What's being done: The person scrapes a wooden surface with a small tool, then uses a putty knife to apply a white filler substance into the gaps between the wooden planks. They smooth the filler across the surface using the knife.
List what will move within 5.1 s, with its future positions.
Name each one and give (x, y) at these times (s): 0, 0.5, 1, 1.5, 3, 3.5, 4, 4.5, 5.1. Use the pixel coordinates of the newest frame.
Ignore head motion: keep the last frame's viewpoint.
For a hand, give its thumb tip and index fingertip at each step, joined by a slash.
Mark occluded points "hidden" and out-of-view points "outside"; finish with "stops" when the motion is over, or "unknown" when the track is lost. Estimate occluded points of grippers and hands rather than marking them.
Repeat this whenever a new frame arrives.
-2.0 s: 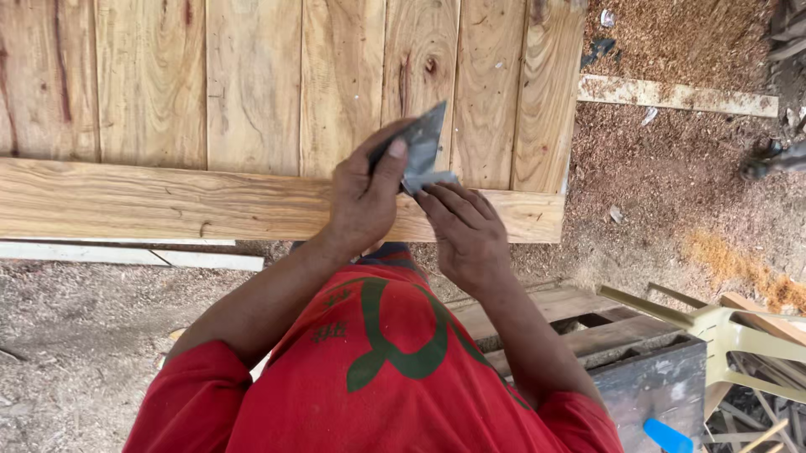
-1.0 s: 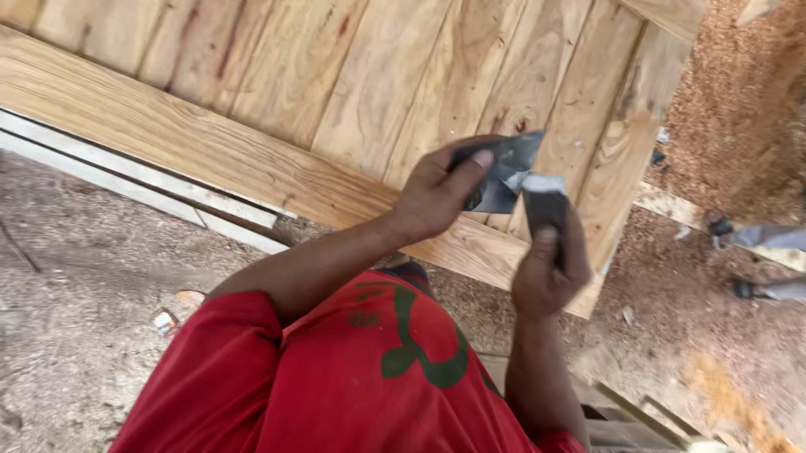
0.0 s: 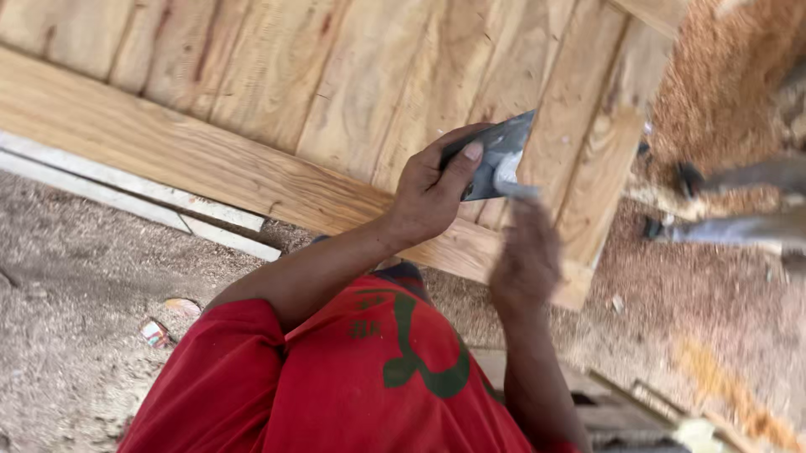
wide metal scraper plate with filler: (494, 157) (517, 152) (500, 147) (479, 154) (522, 170) (553, 176) (526, 185) (536, 188) (559, 199)
small metal putty scraper: (520, 195) (547, 209) (518, 196) (529, 193) (579, 211) (545, 198) (573, 211) (603, 248) (605, 229)
left hand: (474, 145)/(489, 126) (495, 162)/(510, 138) (498, 141)/(517, 116) (470, 143)/(481, 127) (500, 146)/(514, 132) (528, 177)/(546, 149) (507, 157)/(521, 153) (523, 162)/(536, 166) (547, 182)/(556, 181)
right hand: (512, 224)/(516, 199) (551, 226)/(564, 203) (510, 212)/(517, 186) (519, 223)/(524, 201) (580, 236)/(604, 210) (533, 229)/(548, 201) (550, 241)/(572, 215) (607, 259)/(605, 245) (604, 241)/(598, 225)

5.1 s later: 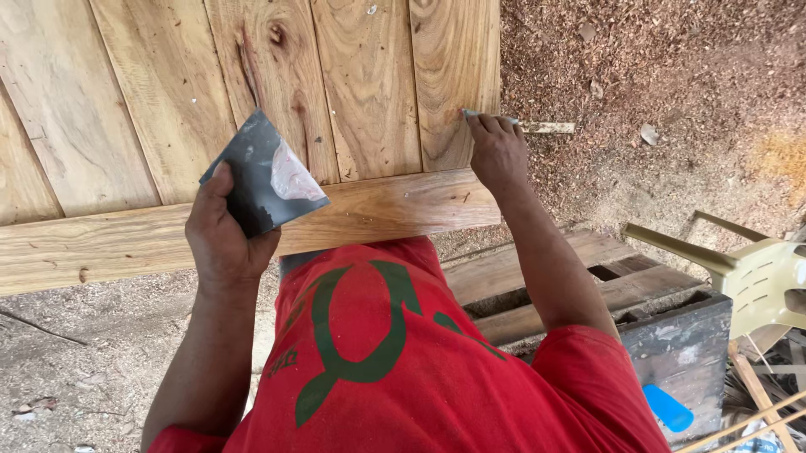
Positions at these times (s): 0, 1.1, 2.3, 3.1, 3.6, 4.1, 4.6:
wide metal scraper plate with filler: (267, 175) (325, 155) (339, 160) (345, 151) (330, 149) (237, 196) (63, 271)
small metal putty scraper: (479, 116) (490, 121) (471, 100) (392, 148) (386, 158) (264, 193) (163, 269)
left hand: (219, 169)/(239, 156) (293, 151)/(301, 139) (309, 150)/(318, 143) (322, 140)/(334, 133) (288, 145)/(303, 131) (217, 209)/(230, 166) (4, 279)/(21, 231)
right hand: (482, 134)/(469, 114) (497, 133)/(489, 124) (500, 111)/(476, 101) (428, 164)/(402, 145) (409, 180)/(392, 156) (294, 219)/(259, 206) (192, 288)/(149, 278)

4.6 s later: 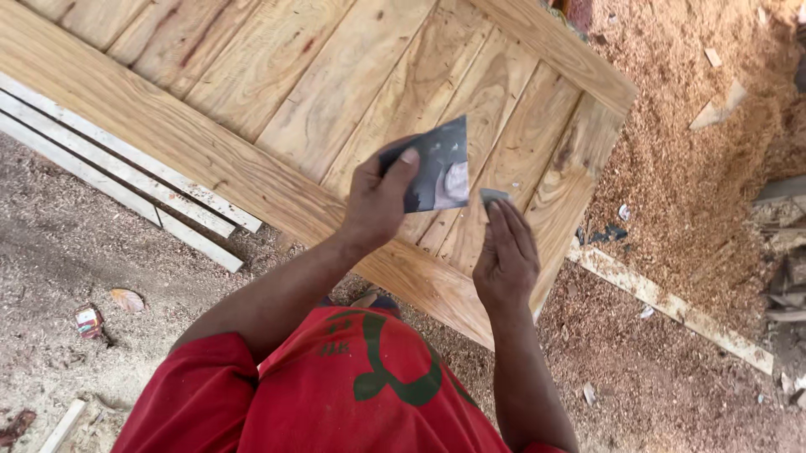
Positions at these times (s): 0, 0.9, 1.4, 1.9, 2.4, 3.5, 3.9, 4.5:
wide metal scraper plate with filler: (432, 167) (378, 148) (377, 142) (382, 154) (407, 175) (611, 232) (644, 217) (684, 252)
small metal putty scraper: (494, 200) (392, 185) (421, 175) (420, 202) (450, 204) (611, 267) (626, 254) (711, 266)
left hand: (419, 150)/(433, 139) (344, 142)/(361, 124) (354, 147)/(372, 128) (372, 143)/(391, 124) (382, 153)/(402, 145) (594, 235)/(600, 219) (635, 224)/(636, 204) (681, 255)/(671, 236)
right hand: (485, 220)/(482, 199) (400, 221)/(394, 196) (424, 215)/(418, 193) (417, 216)/(416, 190) (451, 235)/(455, 210) (609, 304)/(609, 285) (633, 275)/(625, 261) (703, 286)/(714, 273)

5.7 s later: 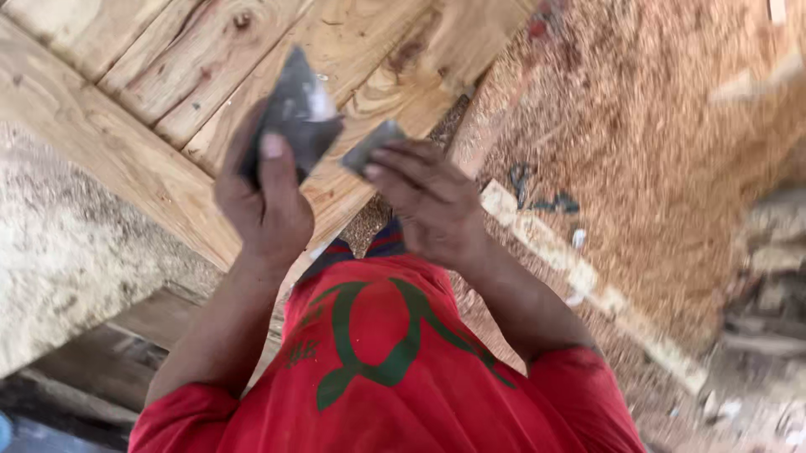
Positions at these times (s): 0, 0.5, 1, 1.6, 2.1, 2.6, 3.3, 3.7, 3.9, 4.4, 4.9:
wide metal scraper plate with filler: (295, 120) (350, 81) (353, 74) (381, 47) (352, 105) (350, 120) (355, 130) (354, 131) (351, 123) (338, 147) (275, 178)
small metal putty scraper: (373, 150) (467, 110) (459, 104) (456, 61) outside outside (453, 11) (460, 8) (427, 37) (457, 29) (410, 64)
left hand: (288, 139)/(295, 107) (309, 83)/(323, 63) (324, 81)/(333, 65) (355, 54)/(363, 42) (326, 109)/(332, 98) (323, 125)/(328, 110) (329, 137)/(333, 125) (327, 137)/(332, 124) (326, 134)/(330, 122) (314, 158)/(318, 147) (252, 196)/(255, 173)
right hand: (391, 191)/(367, 174) (478, 112)/(470, 101) (468, 111)/(466, 98) (476, 72)/(444, 69) (473, 18)/(453, 19) (494, 1)/(469, 3) (470, 33)/(443, 32) (459, 19)/(452, 0) (442, 64)/(425, 44) (465, 29)/(445, 34) (438, 81)/(414, 63)

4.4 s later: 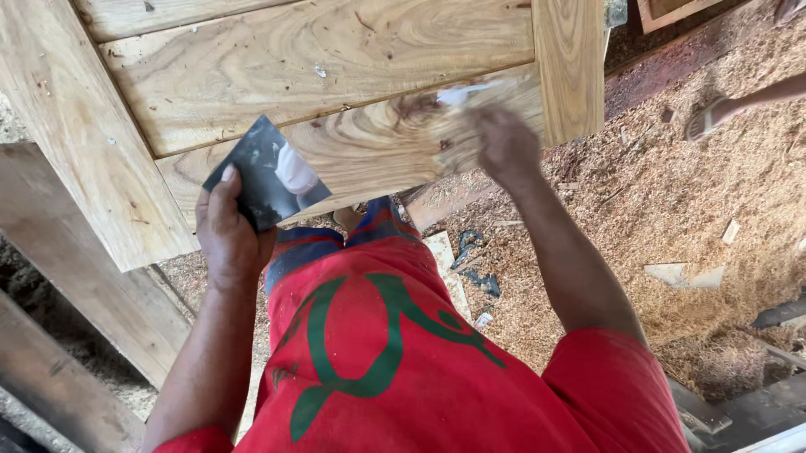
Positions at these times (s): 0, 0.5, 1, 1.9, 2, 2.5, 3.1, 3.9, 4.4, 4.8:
wide metal scraper plate with filler: (267, 175) (162, 172) (6, 220) outside outside outside outside outside outside outside
small metal putty scraper: (476, 116) (414, 115) (367, 155) (184, 233) (141, 238) (104, 302) outside (177, 225) (163, 208) (146, 183)
left hand: (228, 174)/(243, 162) (113, 182)/(137, 153) outside outside outside outside outside outside outside outside
right hand: (483, 121)/(464, 112) (431, 149)/(418, 117) (374, 162)/(364, 146) (180, 232)/(173, 214) (144, 238)/(130, 223) (125, 297)/(128, 280) outside (173, 259)/(171, 228) (161, 230)/(173, 215) (135, 199)/(143, 168)

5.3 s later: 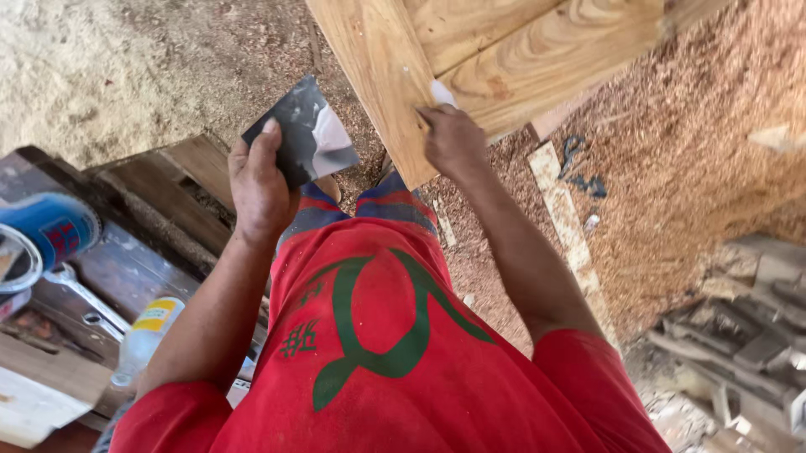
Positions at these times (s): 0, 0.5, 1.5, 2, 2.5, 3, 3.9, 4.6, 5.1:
wide metal scraper plate with filler: (304, 135) (353, 164) outside outside outside outside outside outside outside
small metal putty scraper: (424, 116) (463, 121) (438, 33) outside outside outside outside outside outside
left hand: (270, 124)/(284, 118) (323, 167)/(332, 155) outside outside outside outside outside outside outside
right hand: (438, 126)/(422, 110) (468, 141)/(446, 135) (430, 43)/outside outside outside outside outside outside outside

